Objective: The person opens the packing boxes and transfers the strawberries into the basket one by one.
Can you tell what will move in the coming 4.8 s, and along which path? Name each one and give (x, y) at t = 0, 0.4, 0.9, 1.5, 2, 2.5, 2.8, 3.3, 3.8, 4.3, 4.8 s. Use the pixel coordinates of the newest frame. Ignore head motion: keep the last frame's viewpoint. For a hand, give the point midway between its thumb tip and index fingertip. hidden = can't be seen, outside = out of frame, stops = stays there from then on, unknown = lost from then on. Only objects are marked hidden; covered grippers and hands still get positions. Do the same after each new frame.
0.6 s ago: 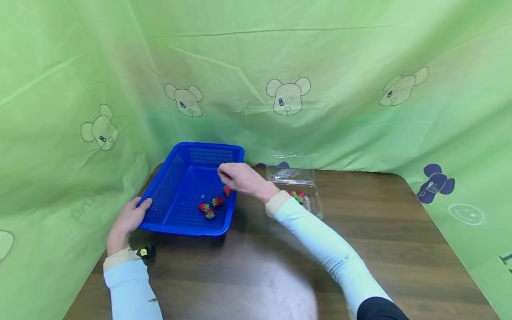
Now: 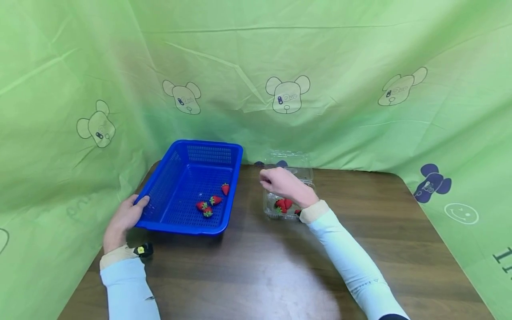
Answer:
red strawberry: (279, 204) (279, 204) (278, 203) (277, 202) (277, 193) (270, 184) (260, 181) (231, 184) (215, 189) (212, 205) (213, 206)
right hand: (268, 185) (281, 198) (283, 203) (284, 203) (283, 194) (273, 185) (260, 183) (234, 186) (218, 189) (215, 207) (215, 205)

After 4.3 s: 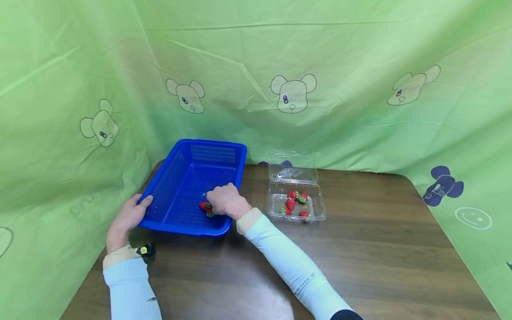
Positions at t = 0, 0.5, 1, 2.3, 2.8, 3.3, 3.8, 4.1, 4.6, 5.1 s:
red strawberry: (302, 197) (302, 197) (302, 197) (302, 197) (301, 197) (300, 196) (302, 185) (296, 181) (278, 172) (238, 175)
right hand: (218, 208) (218, 206) (227, 182) (306, 195) (310, 200) (311, 200) (307, 189) (300, 184) (280, 175) (238, 177)

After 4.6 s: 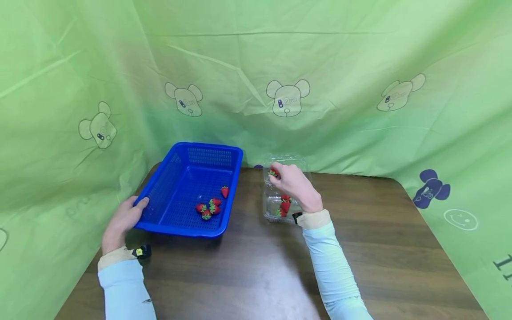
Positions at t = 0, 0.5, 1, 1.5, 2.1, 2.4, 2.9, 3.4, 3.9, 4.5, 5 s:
red strawberry: (274, 173) (234, 175) (205, 187) (192, 207) (191, 219) stops
right hand: (275, 176) (234, 178) (204, 192) (191, 211) (192, 226) (194, 228) (193, 208) (214, 189) (245, 187) (281, 191) (292, 202)

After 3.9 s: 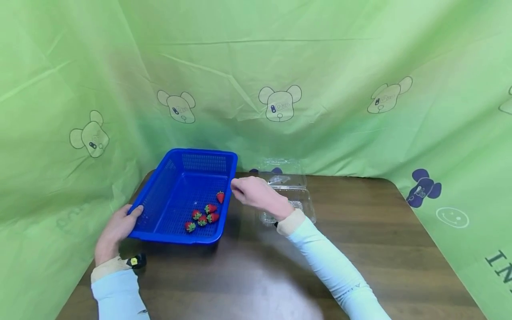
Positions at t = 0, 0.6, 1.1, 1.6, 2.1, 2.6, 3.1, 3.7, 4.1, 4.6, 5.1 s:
red strawberry: (281, 209) (281, 209) (281, 209) (281, 209) (281, 209) (282, 200) (270, 186) (226, 182) (209, 183) (200, 192) (197, 197)
right hand: (240, 192) (276, 194) (288, 205) (288, 208) (287, 211) (286, 200) (271, 189) (227, 184) (211, 185) (201, 193) (197, 200)

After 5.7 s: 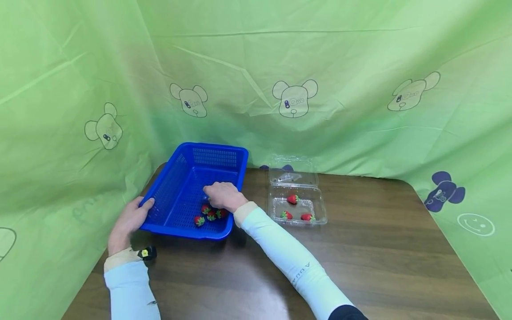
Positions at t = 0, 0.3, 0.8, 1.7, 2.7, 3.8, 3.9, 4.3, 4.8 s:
red strawberry: (293, 199) (293, 199) (293, 199) (293, 199) (293, 199) (291, 203) (292, 203) (290, 193) (282, 179)
right hand: (213, 200) (214, 199) (213, 184) (256, 176) (295, 200) (299, 205) (300, 204) (296, 197) (287, 182)

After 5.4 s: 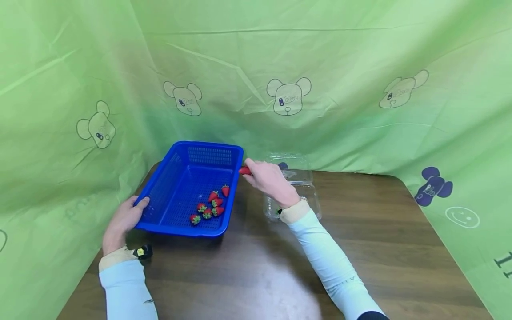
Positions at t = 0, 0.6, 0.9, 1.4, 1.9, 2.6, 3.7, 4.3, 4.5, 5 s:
red strawberry: (245, 171) (221, 168) (209, 177) (207, 194) (206, 203) stops
right hand: (250, 174) (223, 170) (212, 179) (210, 190) (207, 198) (215, 180) (283, 182) (288, 208) (286, 211) (285, 216)

